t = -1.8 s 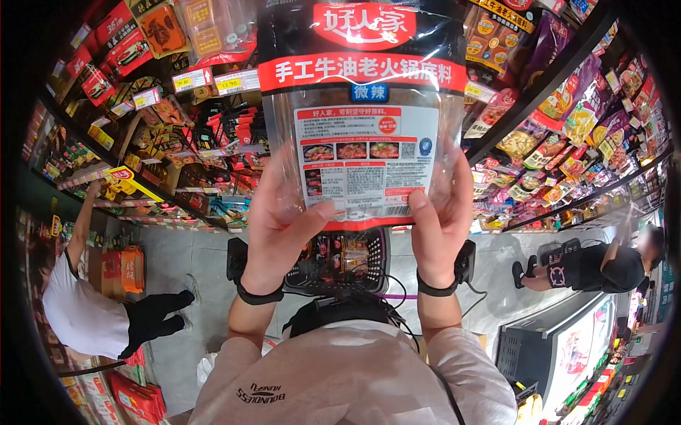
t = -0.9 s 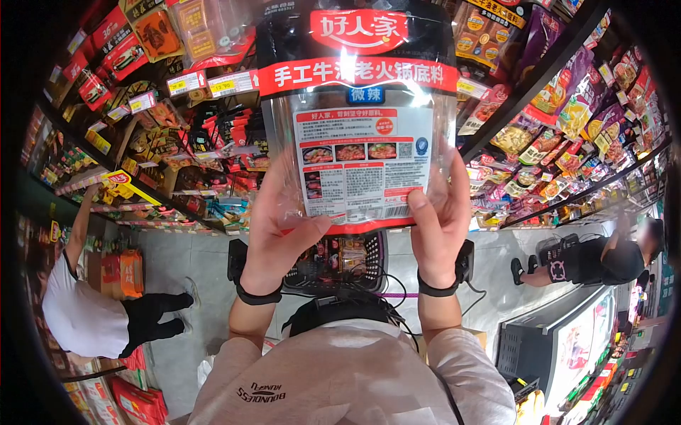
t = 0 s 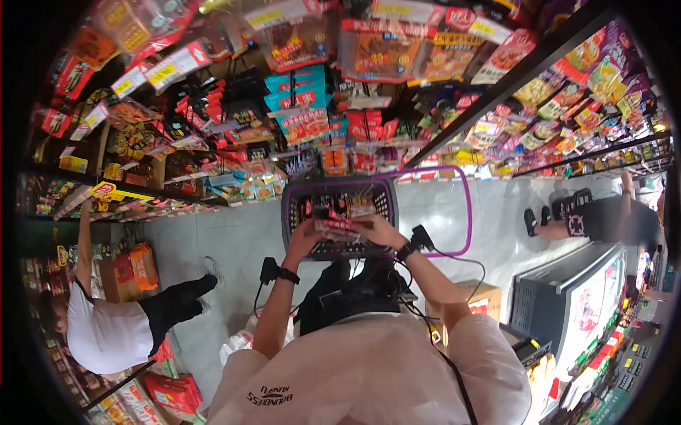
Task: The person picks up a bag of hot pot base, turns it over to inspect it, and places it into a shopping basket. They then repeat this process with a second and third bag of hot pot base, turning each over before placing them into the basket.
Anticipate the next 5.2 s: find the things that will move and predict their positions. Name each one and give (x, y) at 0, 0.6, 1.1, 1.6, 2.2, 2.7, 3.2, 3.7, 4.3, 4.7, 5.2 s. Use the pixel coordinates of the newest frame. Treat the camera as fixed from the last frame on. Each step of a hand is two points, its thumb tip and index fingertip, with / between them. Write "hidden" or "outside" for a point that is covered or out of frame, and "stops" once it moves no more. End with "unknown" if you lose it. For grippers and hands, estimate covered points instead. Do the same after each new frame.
black and red hot pot base bag with blue mild label: (337, 227) (362, 216) (358, 212) stops
black and red hot pot base bag with red spicy label: (295, 42) (295, 42) (295, 42) (295, 42) (299, 42) (292, 61) (324, 111) (330, 158) (306, 155) (292, 161) (283, 168)
left hand: (321, 232)/(318, 221) (321, 277)/(322, 280) (329, 262)/(332, 267) (286, 154)/(291, 151) (282, 52)/(273, 54) (275, 75)/(275, 64) (278, 125)/(289, 117) (284, 184)/(298, 174) (264, 228)/(265, 188) (244, 248)/(238, 198) (240, 246)/(237, 203)
right hand: (357, 229)/(352, 222) (366, 213)/(365, 208) (337, 237)/(337, 237) (386, 218)/(387, 214) (411, 273)/(415, 270) (398, 210)/(394, 209) (369, 187)/(359, 181) (359, 225)/(338, 207) (348, 261)/(352, 203) (336, 268)/(335, 214) (329, 263)/(330, 219)

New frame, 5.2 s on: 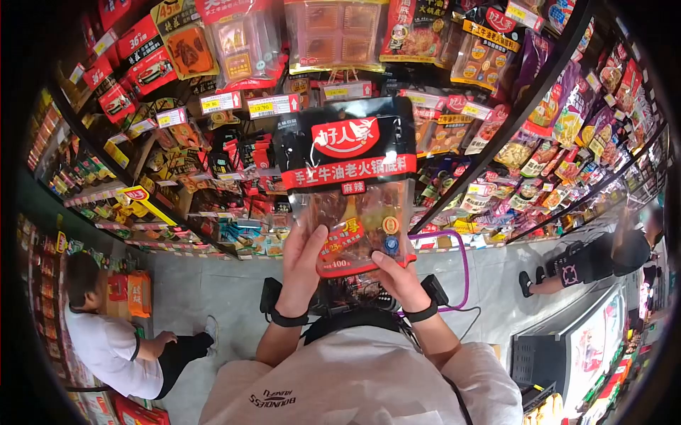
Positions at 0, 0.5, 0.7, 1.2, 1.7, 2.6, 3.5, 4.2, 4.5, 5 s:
black and red hot pot base bag with red spicy label: (350, 189) (348, 217) (347, 220) (353, 171) (348, 144) (345, 159) (335, 229) (335, 228) (347, 215) (331, 203)
left hand: (321, 228)/(320, 203) (325, 239)/(330, 225) (324, 241)/(332, 228) (323, 247)/(337, 234) (332, 262)/(345, 261) (334, 264)/(345, 267) (329, 256)/(329, 246) (326, 259)/(323, 244) (351, 267)/(330, 237) (331, 238)/(332, 222)
right hand: (376, 252)/(375, 227) (371, 257)/(366, 241) (370, 256)/(365, 240) (373, 207)/(369, 195) (362, 185)/(353, 181) (363, 198)/(361, 186) (360, 271)/(358, 251) (359, 271)/(354, 256) (359, 263)/(366, 240) (370, 278)/(361, 252)

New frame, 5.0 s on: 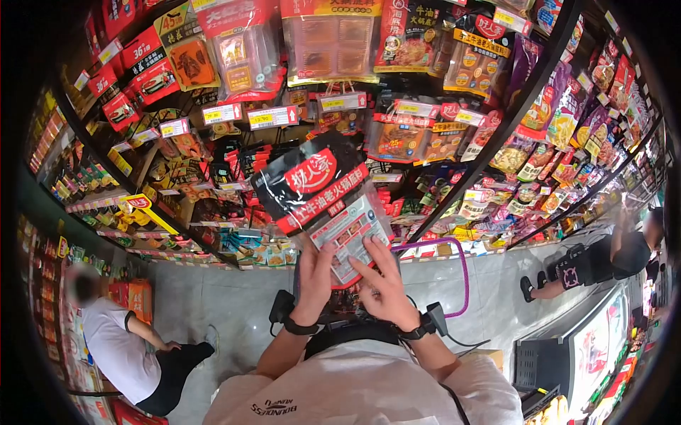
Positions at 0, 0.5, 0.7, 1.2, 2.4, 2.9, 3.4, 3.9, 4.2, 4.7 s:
black and red hot pot base bag with red spicy label: (329, 210) (337, 187) (344, 180) (360, 178) (342, 189) (332, 188) (347, 217) (361, 277) (362, 289) (360, 293)
left hand: (328, 243)/(329, 228) (305, 218)/(318, 205) (304, 209)/(323, 199) (309, 206)/(330, 197) (357, 256)/(334, 202) (311, 201)/(324, 194) (330, 224)/(337, 218) (357, 281)/(357, 272) (359, 289)/(359, 278) (369, 285)/(373, 272)
right hand: (367, 282)/(357, 257) (385, 251)/(402, 217) (380, 257)/(380, 232) (392, 254)/(388, 231) (377, 255)/(389, 230) (395, 258)/(401, 241) (391, 255)/(397, 235) (386, 254)/(390, 243) (387, 270)/(392, 264) (401, 270)/(404, 265)

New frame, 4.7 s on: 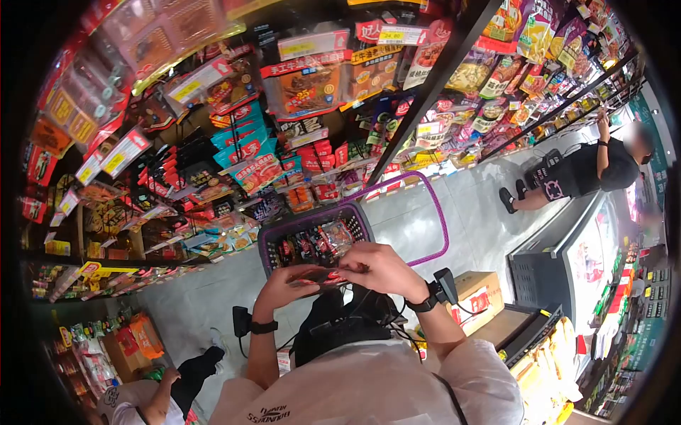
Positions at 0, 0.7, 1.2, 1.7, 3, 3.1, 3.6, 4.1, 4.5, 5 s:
black and red hot pot base bag with red spicy label: (321, 277) (340, 242) (340, 239) (333, 243) stops
black and red hot pot base bag with red spicy label: (229, 87) (229, 87) (229, 87) (229, 87) (229, 87) (229, 87) (230, 88) (228, 92) (226, 106) (230, 140)
left hand: (319, 289)/(320, 269) (316, 275)/(316, 273) (318, 289)/(320, 289) (321, 281)/(324, 282) (221, 98)/(211, 92) (221, 94)/(212, 88) (217, 99)/(208, 93) (219, 98)/(217, 94) (210, 122)/(207, 114) (211, 171)/(216, 164)
right hand: (347, 274)/(349, 266) (346, 248)/(348, 245) (342, 237)/(346, 238) (325, 257)/(324, 255) (377, 249)/(375, 253) (379, 251)/(377, 256) (378, 255)/(380, 261) (369, 249)/(366, 248) (369, 251)/(367, 249) (329, 232)/(323, 229)

